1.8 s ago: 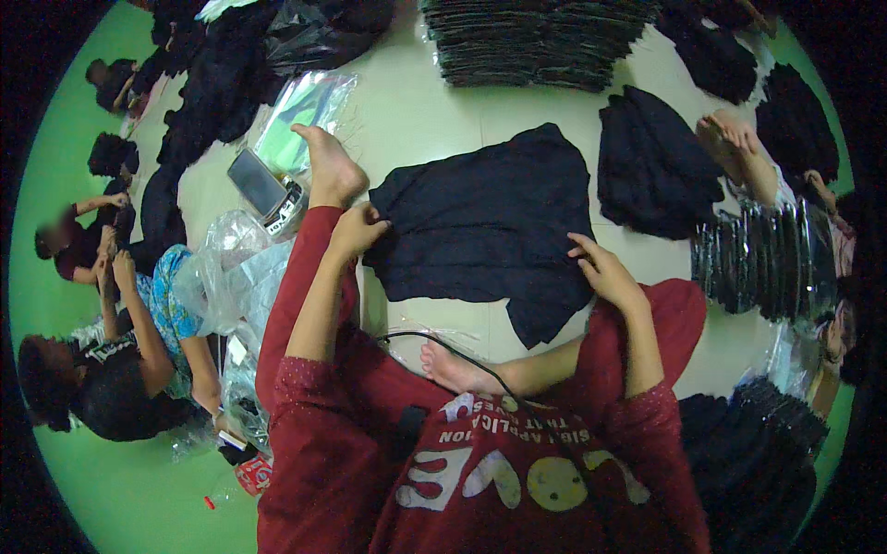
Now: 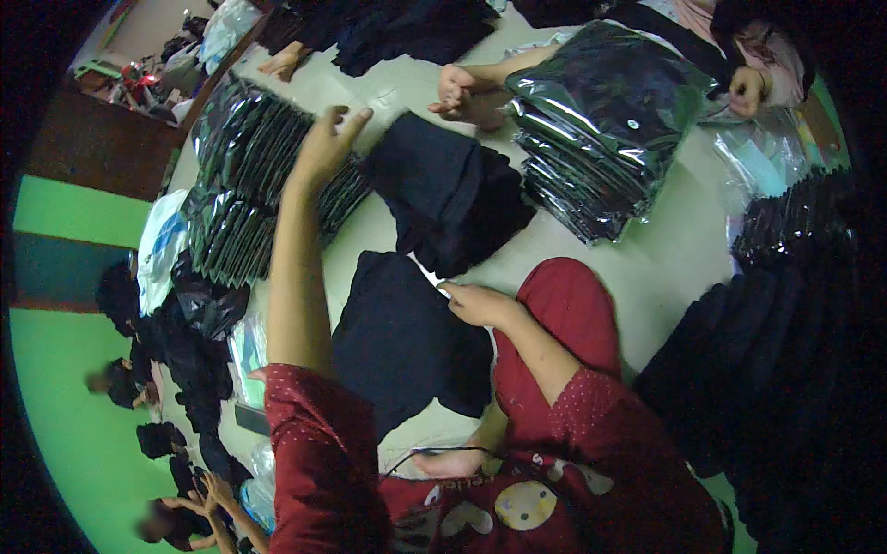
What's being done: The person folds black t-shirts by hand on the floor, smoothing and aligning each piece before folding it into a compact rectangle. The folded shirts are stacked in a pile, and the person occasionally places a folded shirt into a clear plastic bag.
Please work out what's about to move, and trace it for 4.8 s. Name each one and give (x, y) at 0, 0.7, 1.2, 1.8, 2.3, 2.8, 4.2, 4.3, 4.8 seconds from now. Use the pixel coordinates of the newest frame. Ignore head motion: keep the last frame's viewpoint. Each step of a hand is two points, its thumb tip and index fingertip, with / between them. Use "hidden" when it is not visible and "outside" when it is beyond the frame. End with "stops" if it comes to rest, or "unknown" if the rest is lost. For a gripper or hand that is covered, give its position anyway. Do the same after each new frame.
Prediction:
black t-shirt: (405, 339) (405, 339) (392, 352) (388, 357) (390, 355) (381, 358) (344, 374) (325, 381) (247, 439)
left hand: (368, 109)/(348, 112) (476, 227)/(452, 198) (478, 413)/(473, 402) (484, 403)/(481, 394) (485, 403)/(485, 390) (444, 364)/(443, 353) (316, 411)/(317, 413) (283, 410)/(284, 409) (193, 447)/(191, 429)
right hand: (449, 305)/(436, 286) (461, 306)/(448, 287) (475, 299)/(460, 280) (490, 297)/(477, 280) (491, 298)/(478, 282) (476, 314)/(456, 293) (419, 307)/(396, 316) (393, 279)/(363, 290) (267, 178)/(240, 186)

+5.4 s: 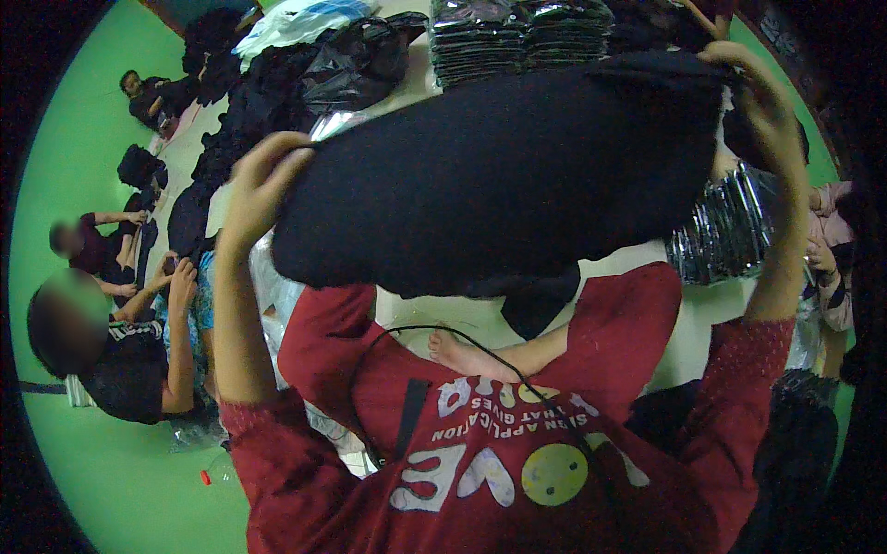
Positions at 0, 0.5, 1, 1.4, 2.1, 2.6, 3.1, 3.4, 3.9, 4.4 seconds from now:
black t-shirt: (506, 173) (502, 124) (487, 229) (493, 232) (493, 225) (491, 222) (489, 222) (488, 217) (482, 219) (497, 222)
left hand: (294, 151)/(299, 145) (333, 199)/(334, 187) (412, 250)/(409, 245) (418, 209)/(410, 205) (485, 238)/(471, 208) (458, 265)/(457, 258) (396, 278)/(402, 271) (402, 247)/(398, 234) (400, 244)/(397, 226) (502, 159)/(488, 154)
right hand: (729, 81)/(713, 61) (692, 174)/(673, 157) (583, 320)/(568, 317) (581, 323)/(568, 318) (576, 315)/(565, 310) (586, 305)/(572, 294) (585, 288)/(571, 280) (584, 198)/(572, 182) (558, 259)/(543, 240) (554, 260)/(541, 241)

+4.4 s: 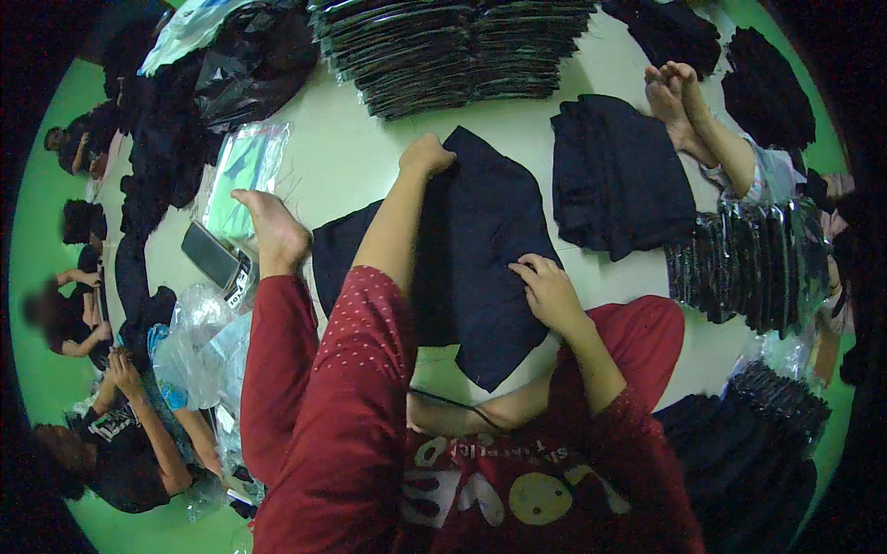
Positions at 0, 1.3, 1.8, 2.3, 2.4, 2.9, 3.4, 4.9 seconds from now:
black t-shirt: (455, 242) (430, 247) (432, 250) (441, 248) (445, 251) (449, 241) (536, 228) (624, 173)
black t-shirt: (455, 338) (455, 338) (455, 338) (455, 338) (455, 338) (455, 338) (455, 338) (438, 276)
left hand: (454, 153)/(435, 146) (325, 243)/(329, 227) (341, 273)/(331, 260) (339, 261)/(324, 256) (361, 243)/(344, 237) (433, 227)/(405, 236) (557, 207)/(540, 187) (483, 374)/(483, 360)
right hand: (530, 287)/(513, 265) (515, 211)/(491, 189) (546, 279)/(528, 252) (585, 290)/(576, 261) (583, 287)/(574, 258) (560, 271)/(555, 243) (550, 266)/(549, 237) (558, 268)/(555, 241)

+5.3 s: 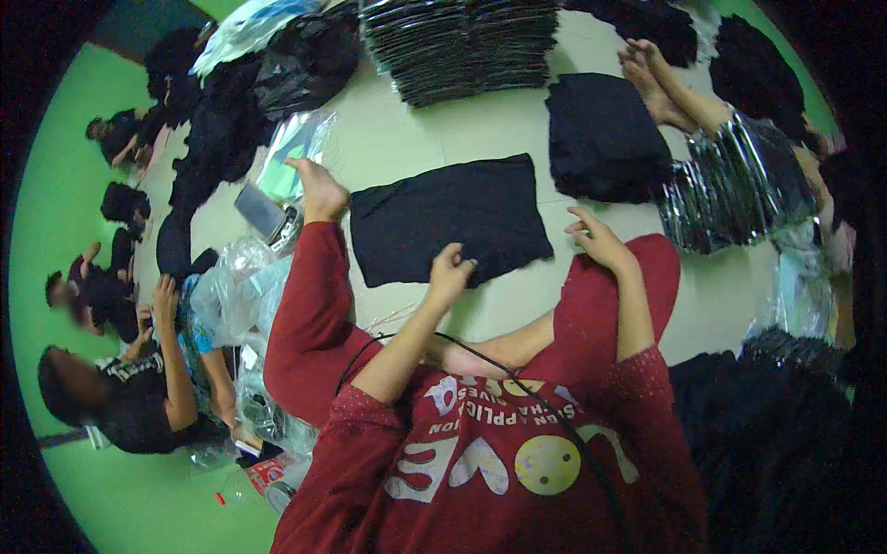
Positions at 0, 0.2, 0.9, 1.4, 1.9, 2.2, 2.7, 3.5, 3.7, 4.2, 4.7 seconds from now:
black t-shirt: (450, 219) (445, 230) (449, 224) (442, 205) (421, 96) (457, 197) (460, 209) (469, 203) (466, 217) (461, 226) (460, 225)
left hand: (480, 260)/(474, 248) (511, 287)/(512, 272) (379, 259)/(380, 242) (246, 187)/(257, 164) (290, 192)/(298, 181) (386, 265)/(389, 256) (383, 265)/(384, 258) (481, 139)/(474, 127) (499, 191)/(500, 179) (509, 192)/(512, 183) (384, 207)/(389, 199)
right hand: (572, 234)/(567, 211) (545, 250)/(533, 218) (570, 222)/(527, 191) (637, 54)/(583, 12) (619, 104)/(567, 71) (567, 267)/(538, 254) (558, 231)/(535, 214) (533, 221)/(520, 201) (550, 202)/(539, 179) (514, 202)/(502, 172) (530, 176)/(510, 153)

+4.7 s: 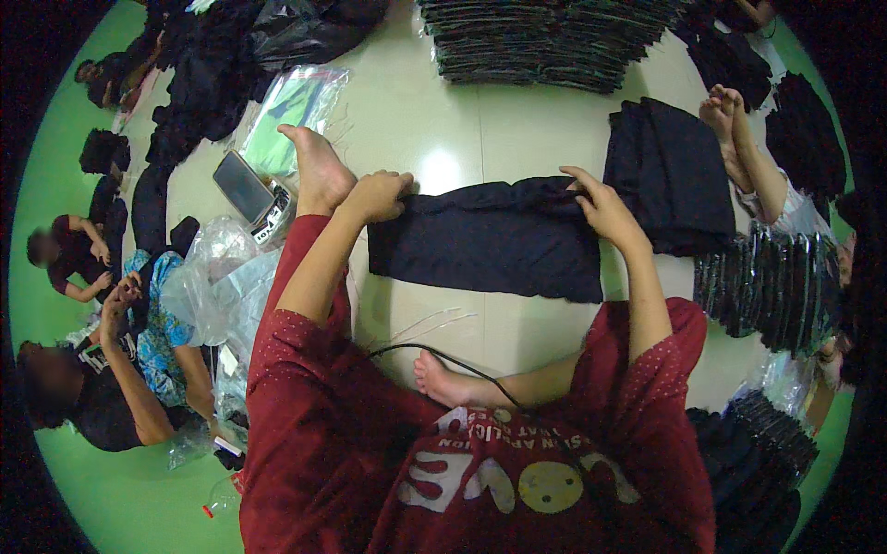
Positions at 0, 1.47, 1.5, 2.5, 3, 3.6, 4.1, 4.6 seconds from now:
black t-shirt: (485, 240) (505, 240) (512, 241) (473, 240) (494, 238) (685, 156) (602, 216) (498, 240)
left hand: (394, 197)/(401, 187) (425, 212)/(402, 222) (449, 210)/(424, 219) (457, 246)/(428, 235) (499, 216)/(487, 199) (724, 137)/(700, 104) (620, 195)/(601, 159) (466, 255)/(448, 231)
right hand: (579, 201)/(562, 169) (591, 292)/(589, 263) (590, 290)/(589, 261) (583, 280)/(584, 251) (573, 277)/(572, 248) (567, 275)/(565, 243) (568, 277)/(565, 261) (581, 273)/(578, 245)

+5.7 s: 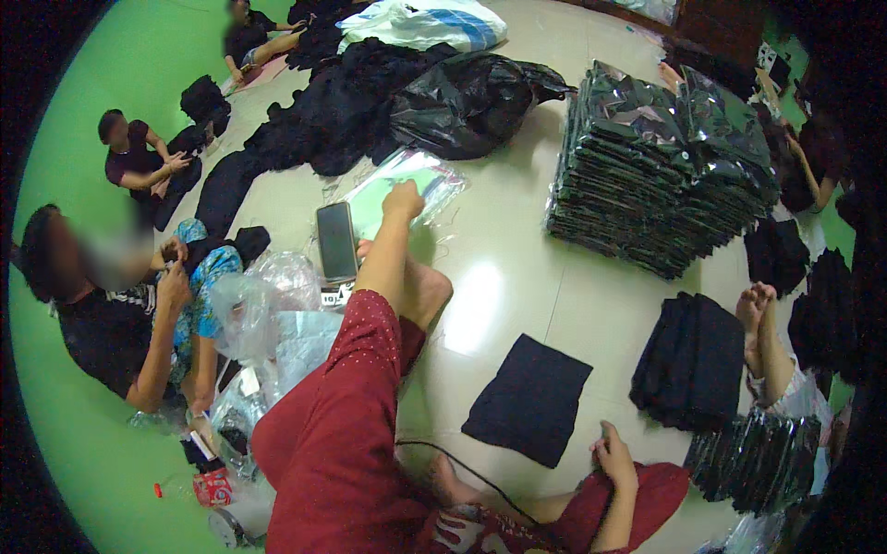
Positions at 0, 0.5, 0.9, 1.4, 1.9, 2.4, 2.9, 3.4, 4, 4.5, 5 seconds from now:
clear plastic bag: (402, 190) (405, 190) (408, 189) (410, 189) (394, 440) (568, 403) (559, 384) (560, 383) (562, 387) (563, 391) (570, 409)
left hand: (419, 201)/(413, 193) (402, 217)/(398, 207) (379, 191)/(376, 188) (329, 222)/(342, 197) (324, 403)/(339, 379) (519, 397)/(545, 395) (539, 404)/(548, 385) (543, 438)/(548, 428) (539, 436)/(545, 426) (537, 435)/(545, 426) (547, 442)/(554, 435)
right hand: (599, 445)/(603, 424) (596, 447)/(601, 423) (593, 446)/(599, 424) (589, 437)/(600, 412) (603, 438)/(612, 413) (621, 448)/(628, 425) (606, 448)/(613, 428) (600, 445)/(608, 424) (599, 443)/(608, 422) (599, 443)/(609, 422) (611, 448)/(620, 422)

